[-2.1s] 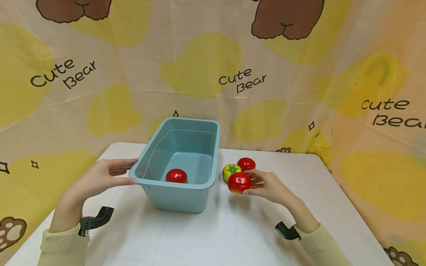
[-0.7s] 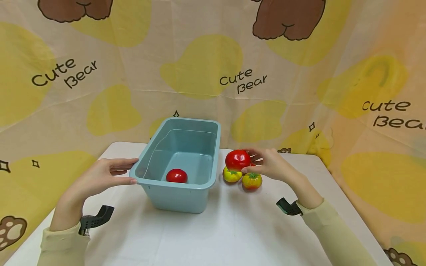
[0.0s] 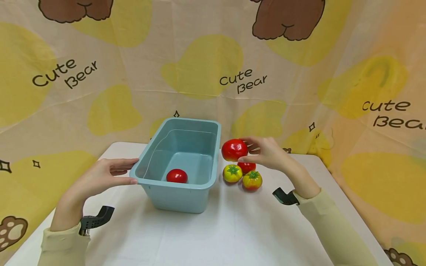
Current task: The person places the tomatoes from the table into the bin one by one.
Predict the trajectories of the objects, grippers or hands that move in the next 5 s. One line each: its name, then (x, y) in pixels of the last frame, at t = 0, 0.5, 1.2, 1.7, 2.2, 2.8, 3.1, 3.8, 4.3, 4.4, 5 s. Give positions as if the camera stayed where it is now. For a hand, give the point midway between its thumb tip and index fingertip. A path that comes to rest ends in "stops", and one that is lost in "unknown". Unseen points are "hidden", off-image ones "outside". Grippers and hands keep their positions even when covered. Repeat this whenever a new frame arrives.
red tomato with yellow top: (234, 150) (229, 145) (217, 142) (206, 138) (196, 133) (191, 180) stops
right hand: (237, 151) (232, 147) (219, 142) (209, 139) (200, 133) (198, 131) (203, 134) (220, 140) (230, 146) (232, 147) (242, 154)

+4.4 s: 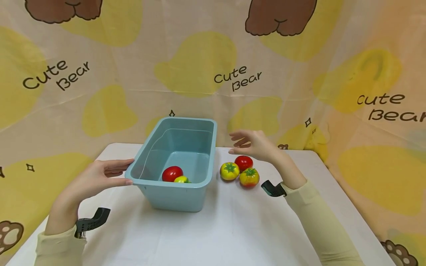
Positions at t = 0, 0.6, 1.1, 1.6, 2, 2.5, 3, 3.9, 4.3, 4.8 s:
right hand: (227, 145) (237, 152) (244, 157) (249, 162) (253, 166) (255, 171) (254, 176) (248, 177) stops

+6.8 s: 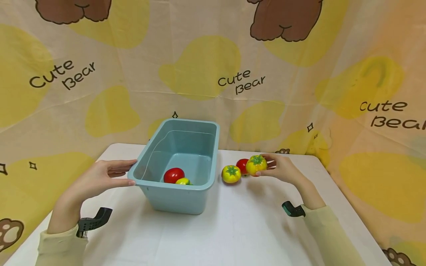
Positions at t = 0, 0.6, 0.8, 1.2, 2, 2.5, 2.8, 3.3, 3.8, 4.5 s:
yellow-red tomato with green stem: (256, 166) (252, 159) (249, 157) (244, 153) (233, 145) (226, 141) (220, 140) (211, 136) (191, 155) (191, 155)
right hand: (256, 165) (251, 160) (249, 157) (245, 153) (234, 145) (226, 141) (221, 140) (211, 137) (207, 134) (221, 139)

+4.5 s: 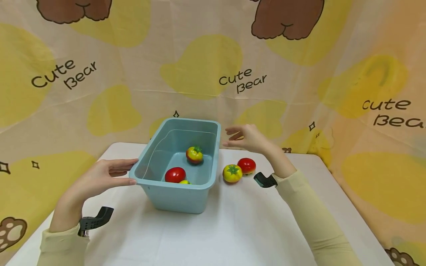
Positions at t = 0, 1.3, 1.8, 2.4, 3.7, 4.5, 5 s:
yellow-topped tomato with green stem: (232, 174) (232, 174) (232, 174) (232, 174) (229, 175) (227, 176) (223, 174)
right hand: (222, 139) (238, 154) (239, 161) (239, 168) (229, 174) (226, 175) (224, 173)

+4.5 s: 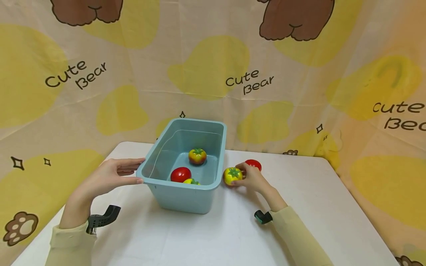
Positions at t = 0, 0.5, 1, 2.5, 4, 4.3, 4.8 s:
yellow-topped tomato with green stem: (233, 177) (229, 174) (229, 175) (238, 169) (239, 155) (238, 151) (232, 146)
right hand: (232, 176) (230, 174) (227, 175) (238, 170) (241, 155) (240, 150) (233, 145)

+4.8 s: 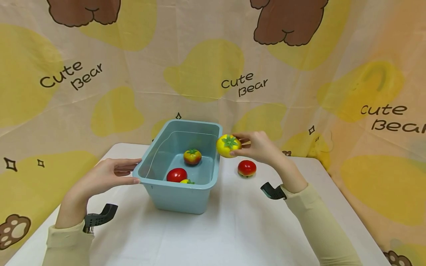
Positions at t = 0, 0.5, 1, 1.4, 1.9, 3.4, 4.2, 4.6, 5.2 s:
yellow-topped tomato with green stem: (228, 146) (218, 149) (205, 144) (197, 143) (203, 160) stops
right hand: (229, 146) (220, 145) (208, 140) (200, 138) (197, 136) (237, 151) (249, 157) (250, 160) (249, 163)

